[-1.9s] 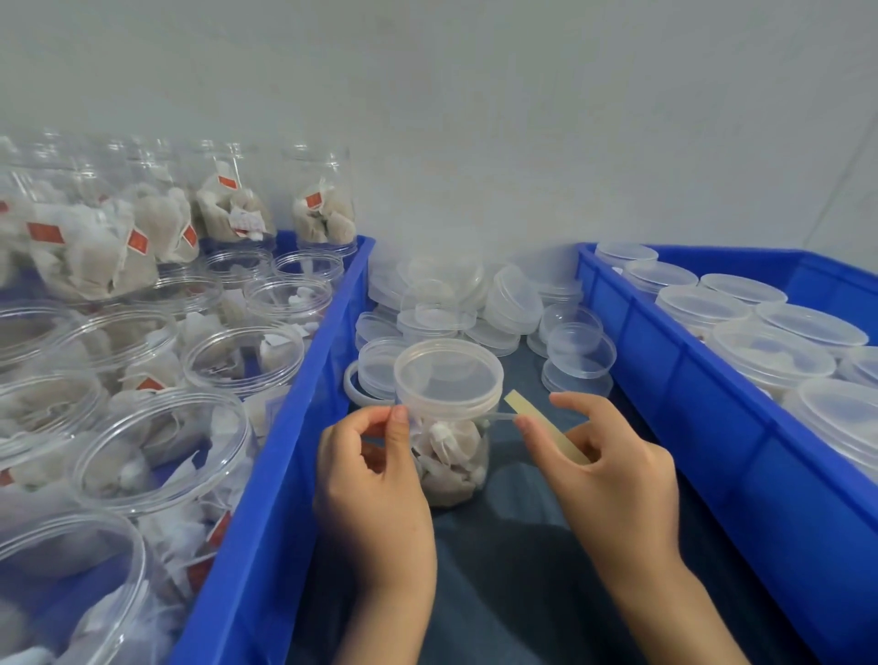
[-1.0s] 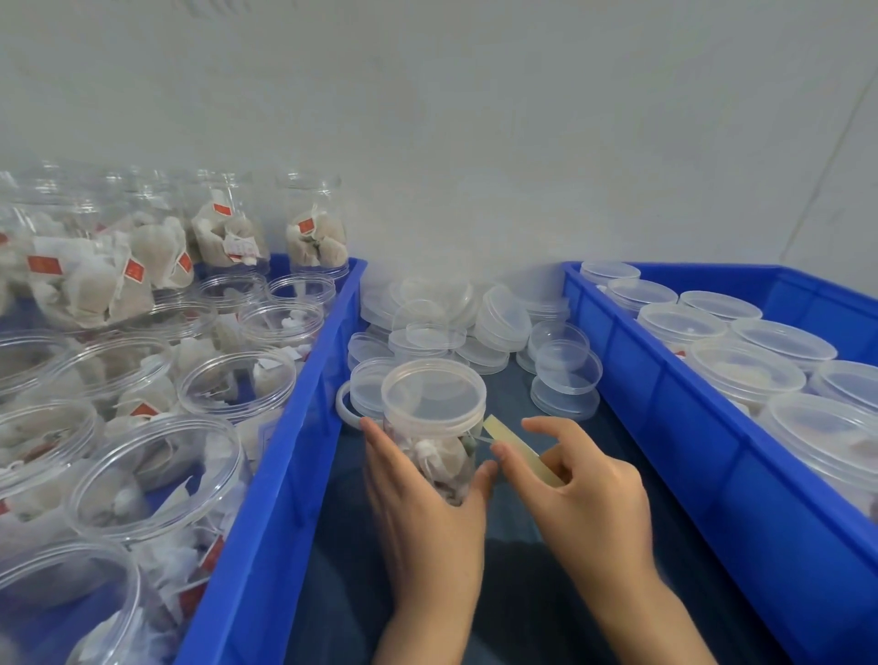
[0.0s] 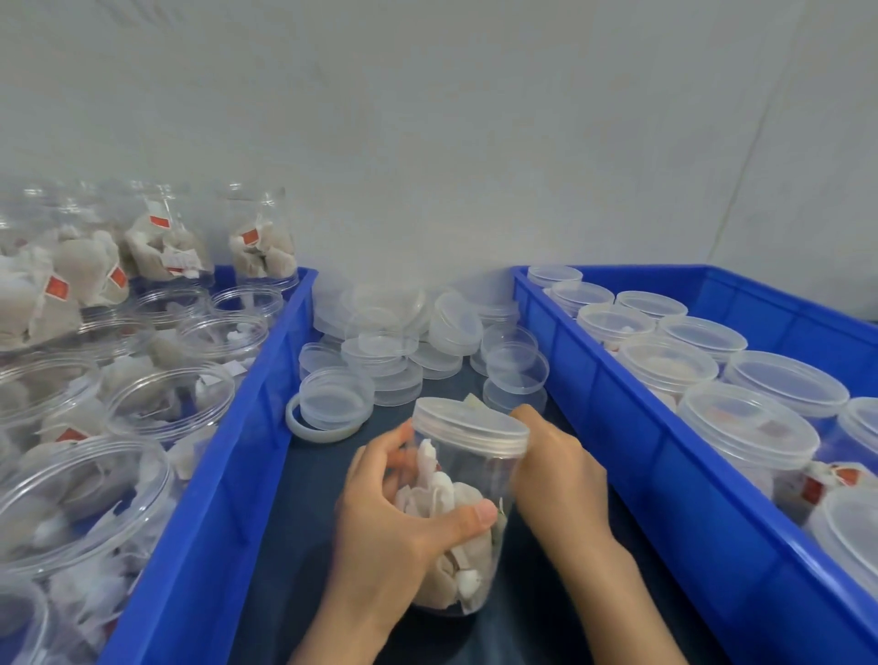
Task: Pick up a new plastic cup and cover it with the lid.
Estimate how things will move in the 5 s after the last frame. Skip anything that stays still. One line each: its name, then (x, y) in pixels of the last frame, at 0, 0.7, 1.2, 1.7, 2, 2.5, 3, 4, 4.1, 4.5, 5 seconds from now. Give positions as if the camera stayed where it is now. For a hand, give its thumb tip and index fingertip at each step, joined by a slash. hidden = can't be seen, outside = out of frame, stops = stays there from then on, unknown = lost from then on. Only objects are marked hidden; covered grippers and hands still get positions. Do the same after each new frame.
clear lidded jar of tea bags: (461, 505) (430, 475) (401, 491) (427, 498) (381, 484) (488, 527) (475, 501) (360, 462) (350, 460) (399, 491) (459, 533)
roll of clear yellowish tape: (487, 414) (488, 420) (500, 444) (523, 417) (559, 397) (480, 408) (496, 404) (512, 414) (530, 400) (502, 415) (474, 414)
left hand: (493, 526)/(432, 430) (503, 497)/(376, 387) (449, 465)/(350, 393) (475, 480)/(368, 393) (441, 462)/(328, 383) (527, 538)/(500, 422) (482, 490)/(395, 388) (432, 463)/(302, 391) (420, 457)/(287, 392) (466, 475)/(354, 385) (503, 559)/(483, 420)
right hand: (504, 432)/(510, 439) (471, 449)/(474, 431) (484, 448)/(512, 471) (543, 429)/(546, 453) (580, 444)/(572, 449) (504, 458)/(529, 473) (503, 440)/(515, 453) (536, 443)/(534, 439) (558, 435)/(548, 434) (524, 446)/(528, 448) (478, 454)/(505, 464)

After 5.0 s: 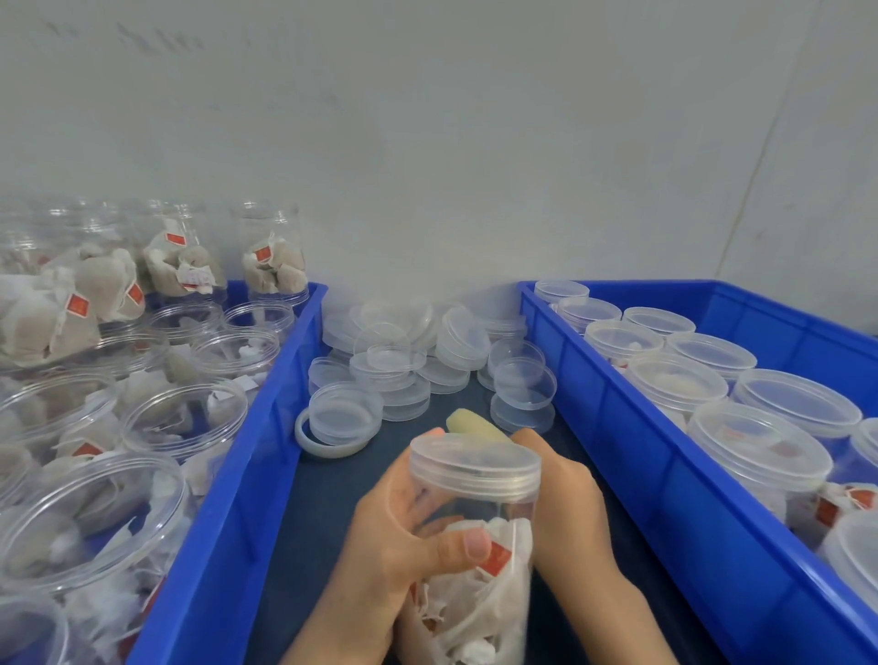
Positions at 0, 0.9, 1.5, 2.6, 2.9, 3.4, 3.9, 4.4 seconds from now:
clear lidded jar of tea bags: (471, 555) (442, 527) (424, 509) (472, 544) (477, 553) (467, 553) (460, 555) (442, 550)
roll of clear yellowish tape: (483, 432) (503, 440) (538, 430) (507, 440) (505, 440) (495, 441) (488, 446) (548, 431)
left hand: (515, 583)/(493, 440) (520, 543)/(389, 408) (491, 510)/(363, 412) (527, 563)/(475, 434) (521, 543)/(465, 436) (431, 464)/(447, 423) (471, 505)/(435, 411) (477, 476)/(411, 421)
right hand: (486, 472)/(515, 483) (496, 463)/(492, 424) (547, 456)/(541, 424) (496, 449)/(505, 441) (502, 457)/(506, 443) (488, 467)/(497, 446) (484, 460)/(491, 449) (550, 444)/(548, 416)

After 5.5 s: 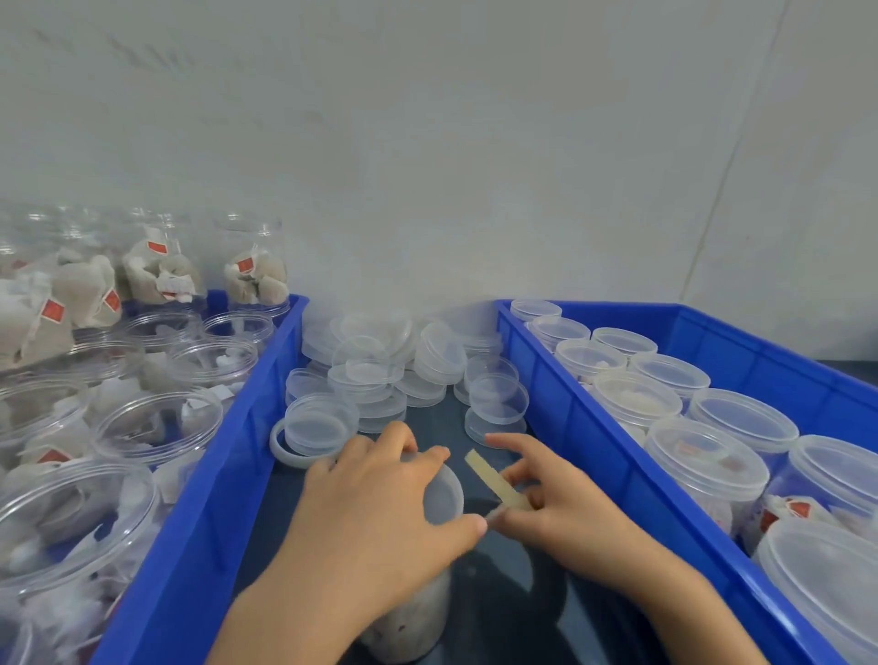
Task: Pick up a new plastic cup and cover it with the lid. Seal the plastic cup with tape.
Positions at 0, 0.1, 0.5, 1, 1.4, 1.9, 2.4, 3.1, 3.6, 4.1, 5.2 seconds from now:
clear lidded jar of tea bags: (416, 576) (417, 576) (410, 578) (400, 582) (385, 569) (369, 526) (354, 502) (361, 542) (373, 602) (533, 531) outside
roll of clear yellowish tape: (499, 483) (511, 514) (520, 523) (488, 469) (499, 505) (502, 470) (521, 480) (541, 497) (494, 504) hidden (509, 509)
left hand: (496, 514)/(458, 420) (488, 499)/(458, 427) (511, 513)/(477, 487) (475, 504)/(457, 410) (462, 511)/(462, 442) (445, 480)/(431, 450) (418, 459)/(397, 422) (446, 479)/(442, 469) (347, 496)/(289, 444) (449, 460)/(432, 408) (852, 483)/(801, 446)
right hand: (491, 514)/(474, 432) (490, 533)/(475, 448) (486, 574)/(463, 477) (445, 512)/(449, 436) (483, 513)/(466, 463) (440, 480)/(419, 433) (423, 413)/(413, 394) (457, 464)/(465, 437) (486, 498)/(463, 456) (428, 521)/(524, 382) outside

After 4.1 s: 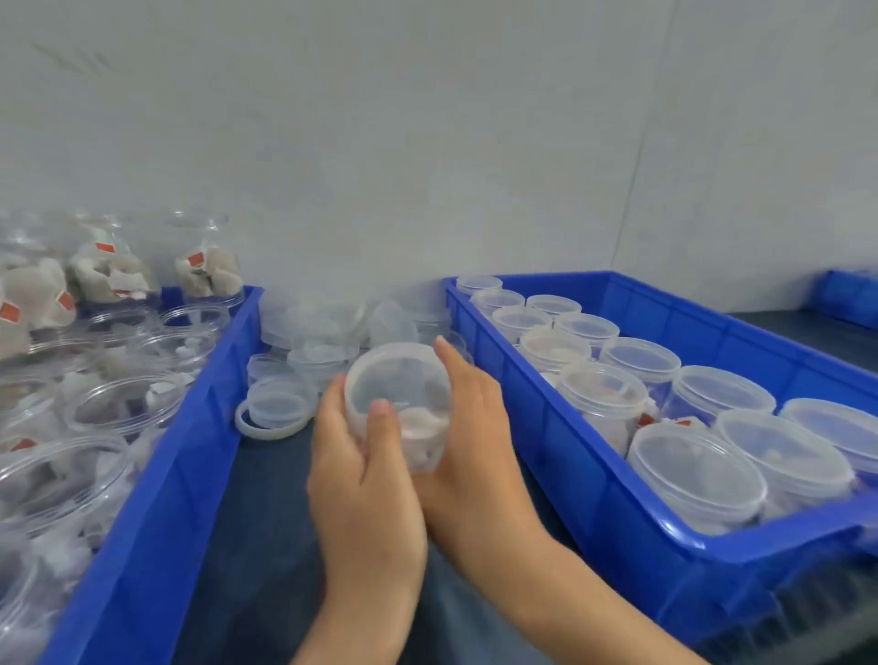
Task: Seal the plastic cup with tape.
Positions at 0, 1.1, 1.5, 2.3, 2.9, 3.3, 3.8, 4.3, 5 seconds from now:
clear lidded jar of tea bags: (401, 409) (781, 384) (805, 385) hidden hidden hidden hidden hidden hidden
clear plastic jar of tea bags: (8, 313) (8, 313) (8, 313) (8, 313) outside (65, 269) (301, 319) (330, 427) (337, 433)
left hand: (372, 395)/(360, 358) (700, 393)/(674, 373) (601, 361)/(581, 335) (79, 377)/(11, 339) (16, 292)/outside (116, 250)/outside (345, 327)/(263, 319) (372, 447)/(284, 427) (378, 451)/(289, 420)
right hand: (361, 445)/(431, 331) (759, 370)/(770, 384) (583, 318)/(578, 304) (119, 392)/(132, 344) (45, 364)/(42, 311) (98, 345)/(109, 276) (277, 400)/(308, 366) (445, 409)/(422, 392) (435, 389)/(438, 392)

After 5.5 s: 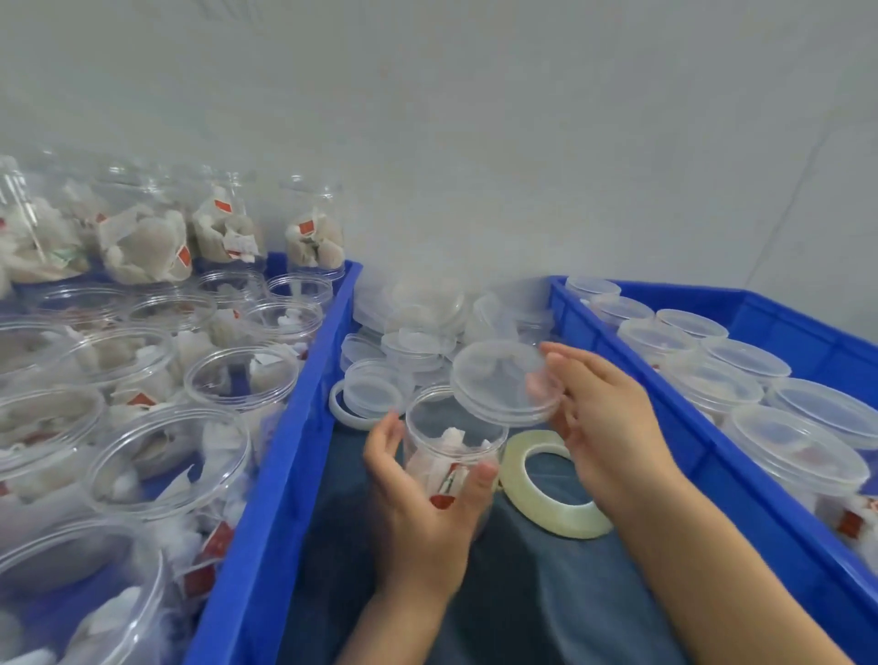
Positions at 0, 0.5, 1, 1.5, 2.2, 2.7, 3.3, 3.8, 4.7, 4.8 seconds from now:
clear plastic jar of tea bags: (453, 452) (453, 470) (466, 470) stops
translucent round plastic lid: (506, 383) (460, 422) stops
left hand: (496, 461)/(400, 405) (505, 470)/(406, 389) (524, 487)/(412, 396) (520, 488)/(407, 396) (515, 485)/(412, 400) (520, 494)/(408, 399) (525, 495)/(413, 392) (533, 492)/(403, 390) (528, 489)/(413, 399) (528, 488)/(409, 398)
right hand: (543, 360)/(535, 344) (478, 431)/(493, 380) (502, 435)/(496, 398) (468, 454)/(502, 402) (464, 457)/(503, 417) (441, 482)/(499, 405) (445, 480)/(496, 402) (510, 437)/(496, 402) (596, 433)/(594, 390) (563, 424)/(575, 382)

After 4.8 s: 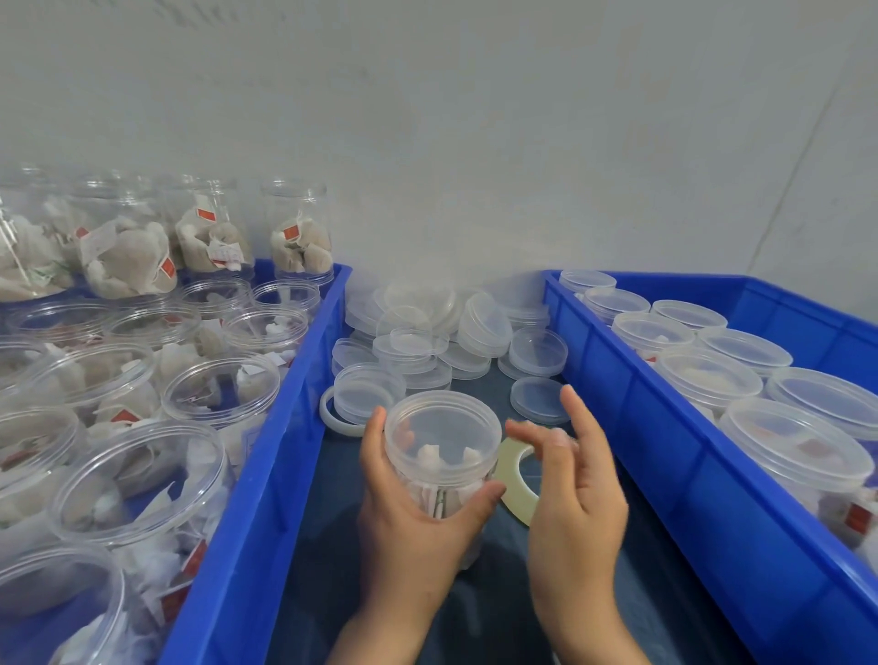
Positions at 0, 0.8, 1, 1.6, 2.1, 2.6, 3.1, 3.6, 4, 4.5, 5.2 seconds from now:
roll of clear yellowish tape: (551, 483) (551, 483) (551, 483) (551, 483) (551, 483) (551, 483) (551, 483) (551, 483) (559, 480) (521, 478) (511, 489)
clear plastic jar of tea bags: (442, 481) (442, 482) (443, 482) (442, 484) (441, 483) (442, 483) (441, 483) (439, 470) (427, 453) stops
translucent round plastic lid: (442, 432) (443, 432) (443, 433) (443, 436) (441, 437) (442, 436) (441, 436) (439, 425) (427, 409) stops
left hand: (515, 496)/(389, 407) (504, 500)/(388, 402) (511, 497)/(387, 403) (505, 499)/(387, 402) (507, 498)/(391, 404) (503, 500)/(394, 405) (507, 499)/(391, 405) (503, 480)/(379, 402) (470, 464)/(422, 445) (507, 511)/(506, 500) (506, 533)/(489, 523)
right hand: (550, 427)/(560, 384) (582, 435)/(561, 408) (522, 432)/(530, 390) (561, 435)/(544, 411) (432, 491)/(470, 392) (441, 481)/(457, 411) (416, 496)/(456, 409) (518, 420)/(524, 396) (511, 483)/(521, 447) (507, 509)/(505, 478) (499, 519)/(502, 491)

